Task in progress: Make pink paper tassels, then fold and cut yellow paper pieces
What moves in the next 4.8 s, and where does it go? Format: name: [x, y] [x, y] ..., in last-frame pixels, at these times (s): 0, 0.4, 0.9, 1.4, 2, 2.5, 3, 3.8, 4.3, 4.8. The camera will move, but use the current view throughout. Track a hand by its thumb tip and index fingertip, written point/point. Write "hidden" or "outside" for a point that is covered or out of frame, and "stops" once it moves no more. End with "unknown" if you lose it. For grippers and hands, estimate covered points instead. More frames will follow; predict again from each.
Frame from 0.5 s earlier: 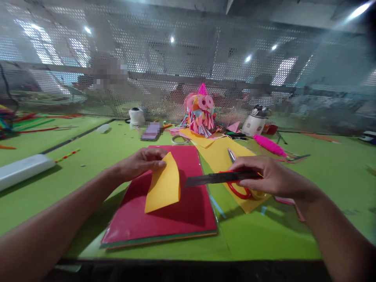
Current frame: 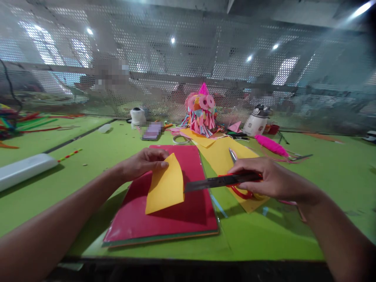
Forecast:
small folded yellow paper: [166, 186] [167, 187] [170, 189] [174, 193] [176, 193] [176, 193] [178, 192] [182, 194] stops
black and red utility knife: [225, 181] [223, 182] [217, 187] [212, 192] [213, 191] [216, 189] [214, 190] [214, 192] [214, 193] [212, 196]
left hand: [168, 165]/[169, 167] [169, 166]/[169, 168] [175, 173]/[170, 174] [175, 173]/[175, 176] [177, 174]/[176, 178] stops
right hand: [239, 186]/[230, 181] [238, 186]/[229, 181] [235, 190]/[225, 187] [221, 197]/[214, 191] [221, 197]/[215, 192] [225, 196]/[219, 191] [222, 197]/[217, 191] [219, 200]/[214, 193] [220, 202]/[214, 194] [218, 205]/[213, 197]

